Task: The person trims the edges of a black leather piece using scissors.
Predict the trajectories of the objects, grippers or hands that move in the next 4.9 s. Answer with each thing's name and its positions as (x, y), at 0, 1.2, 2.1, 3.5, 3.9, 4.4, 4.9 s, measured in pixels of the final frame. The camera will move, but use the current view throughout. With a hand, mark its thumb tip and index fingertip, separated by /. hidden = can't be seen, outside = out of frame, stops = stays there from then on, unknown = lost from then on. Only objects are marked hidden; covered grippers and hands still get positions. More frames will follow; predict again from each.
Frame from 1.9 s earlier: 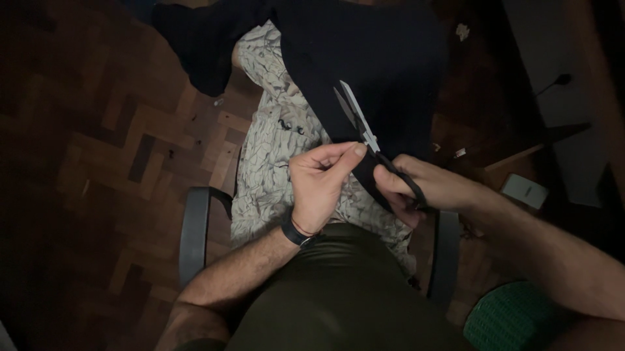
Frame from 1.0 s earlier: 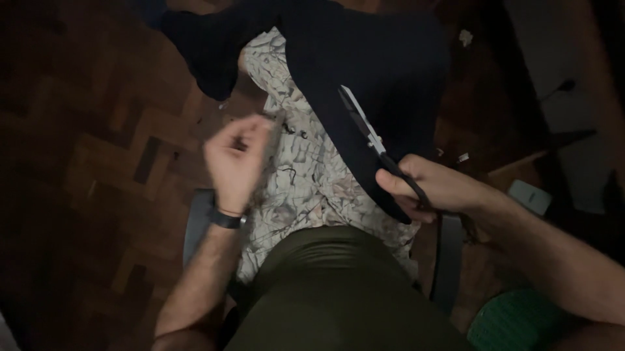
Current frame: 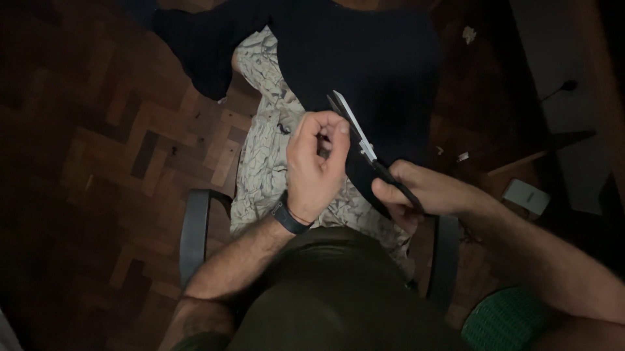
black-handled scissors: (371, 154) (374, 154) (374, 188) (486, 213) (427, 232) (394, 207) (395, 203)
black leather piece: (352, 83) (354, 83) (350, 72) (363, 104) (363, 112) (371, 123) (370, 125)
left hand: (346, 127)/(342, 127) (354, 132)/(350, 131) outside/(321, 18) (376, 168)/(366, 157) (363, 179)/(359, 169) (370, 196)/(367, 189) (376, 201)/(376, 191)
right hand: (376, 187)/(407, 222) (373, 185)/(415, 223) (343, 151)/(389, 127) (466, 262)/(479, 216) (443, 277)/(426, 278) (408, 244)/(404, 261) (403, 242)/(406, 259)

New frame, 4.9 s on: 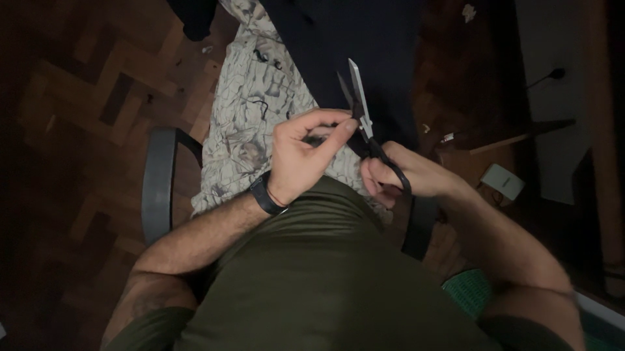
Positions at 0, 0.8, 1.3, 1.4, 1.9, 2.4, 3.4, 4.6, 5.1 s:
black-handled scissors: (368, 133) (370, 136) (372, 130) (368, 128) (374, 139) (419, 164) (372, 132) (355, 125) (358, 124)
black leather piece: (347, 44) (347, 32) (343, 29) (344, 28) (347, 27) (348, 28) (344, 26) stops
left hand: (348, 126)/(349, 116) (351, 128)/(353, 121) (343, 127)/(345, 119) (344, 127)/(345, 119) (254, 90)/(260, 81) (333, 90)/(332, 79) (337, 97)/(336, 91) (337, 103)/(335, 100) (334, 79)/(327, 63)
right hand: (373, 167)/(377, 195) (371, 167)/(392, 196) (377, 159)/(391, 190) (377, 157)/(388, 190) (385, 170)/(394, 195) (412, 210)/(424, 198) (372, 168)/(385, 184) (349, 161)/(368, 182) (352, 160)/(372, 181)

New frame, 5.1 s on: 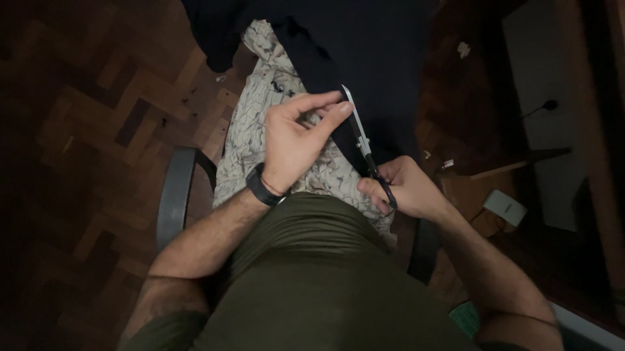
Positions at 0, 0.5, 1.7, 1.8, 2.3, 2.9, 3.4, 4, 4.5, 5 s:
black-handled scissors: (365, 149) (366, 146) (367, 141) (367, 142) (367, 136) (372, 141) (363, 120) (360, 112) stops
left hand: (345, 109)/(339, 95) (341, 112)/(338, 109) (351, 127)/(351, 129) (351, 128)/(351, 129) (353, 137)/(353, 139) (355, 141)/(357, 141) (347, 139)/(348, 139) (347, 144)/(348, 143) (351, 146)/(351, 146) (328, 99)/(322, 84)
right hand: (359, 183)/(378, 204) (364, 181)/(376, 195) (364, 177)/(382, 195) (364, 177)/(381, 196) (370, 170)/(382, 190) (381, 161)/(383, 194) (376, 141)/(377, 180) (372, 137)/(386, 173) (364, 142)/(386, 172) (361, 139)/(381, 170)

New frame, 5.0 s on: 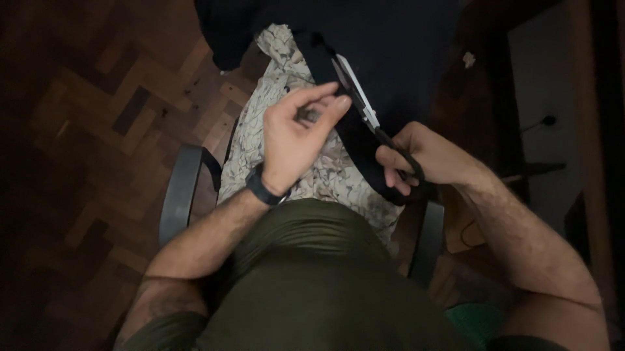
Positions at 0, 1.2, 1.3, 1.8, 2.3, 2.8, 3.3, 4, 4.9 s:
black-handled scissors: (373, 122) (388, 130) (388, 130) (389, 136) (391, 139) (391, 141) (389, 134) (388, 134) (389, 152)
black leather piece: (367, 64) (372, 50) (374, 51) (374, 53) (376, 54) (374, 55) stops
left hand: (344, 110)/(338, 93) (369, 114)/(368, 113) (369, 117)/(369, 115) (370, 124)/(370, 122) (378, 128)/(377, 124) (379, 131)/(378, 127) (377, 135)/(376, 134) (375, 145)/(372, 142) (340, 83)/(337, 81)
right hand: (374, 152)/(392, 183) (403, 158)/(390, 200) (402, 157)/(390, 199) (405, 163)/(398, 208) (395, 167)/(404, 209) (395, 172)/(415, 208) (398, 165)/(416, 198) (391, 166)/(416, 198) (394, 185)/(414, 208)

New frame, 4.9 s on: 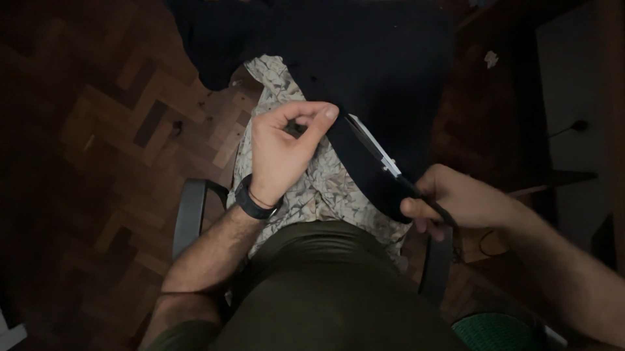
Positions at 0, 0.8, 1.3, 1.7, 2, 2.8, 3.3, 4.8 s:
black-handled scissors: (393, 170) (377, 150) (388, 148) (389, 143) (389, 142) (390, 143) (392, 143) (499, 181)
black leather piece: (361, 78) (351, 73) (355, 75) (353, 70) (352, 68) (355, 69) (352, 70) (376, 94)
left hand: (332, 112)/(331, 108) (345, 128)/(346, 124) (363, 141)/(364, 136) (366, 144)/(367, 139) (365, 145)/(369, 138) (373, 149)/(374, 142) (376, 153)/(376, 146) outside
right hand: (399, 206)/(424, 225) (387, 181)/(397, 211) (398, 177)/(421, 208) (403, 172)/(431, 201) (404, 171)/(427, 198) (396, 175)/(436, 198) (397, 178)/(443, 196) (477, 119)/(482, 128)

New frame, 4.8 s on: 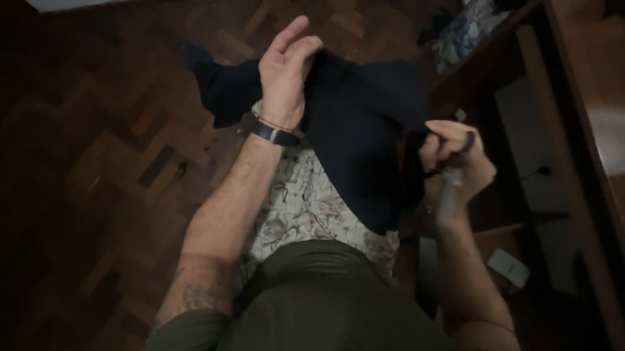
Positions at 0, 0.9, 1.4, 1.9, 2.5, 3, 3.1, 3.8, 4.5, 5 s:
black-handled scissors: (452, 178) (398, 249) (404, 209) (370, 220) (351, 203) (348, 200) (349, 199) (347, 195) stops
black leather piece: (352, 122) (348, 143) (333, 131) (331, 132) (332, 131) stops
left hand: (311, 44)/(303, 21) (304, 139)/(296, 127) (334, 158)/(328, 158) (326, 178)/(326, 171) (329, 182)/(330, 178) stops
right hand: (428, 133)/(432, 139) (377, 237)/(395, 234) (391, 255)/(394, 229) (382, 253)/(384, 270) (355, 230)/(361, 255) (347, 225)/(356, 252) (346, 224)/(357, 252) (347, 218)/(354, 248) (347, 220)/(358, 247) (348, 221)/(364, 246)

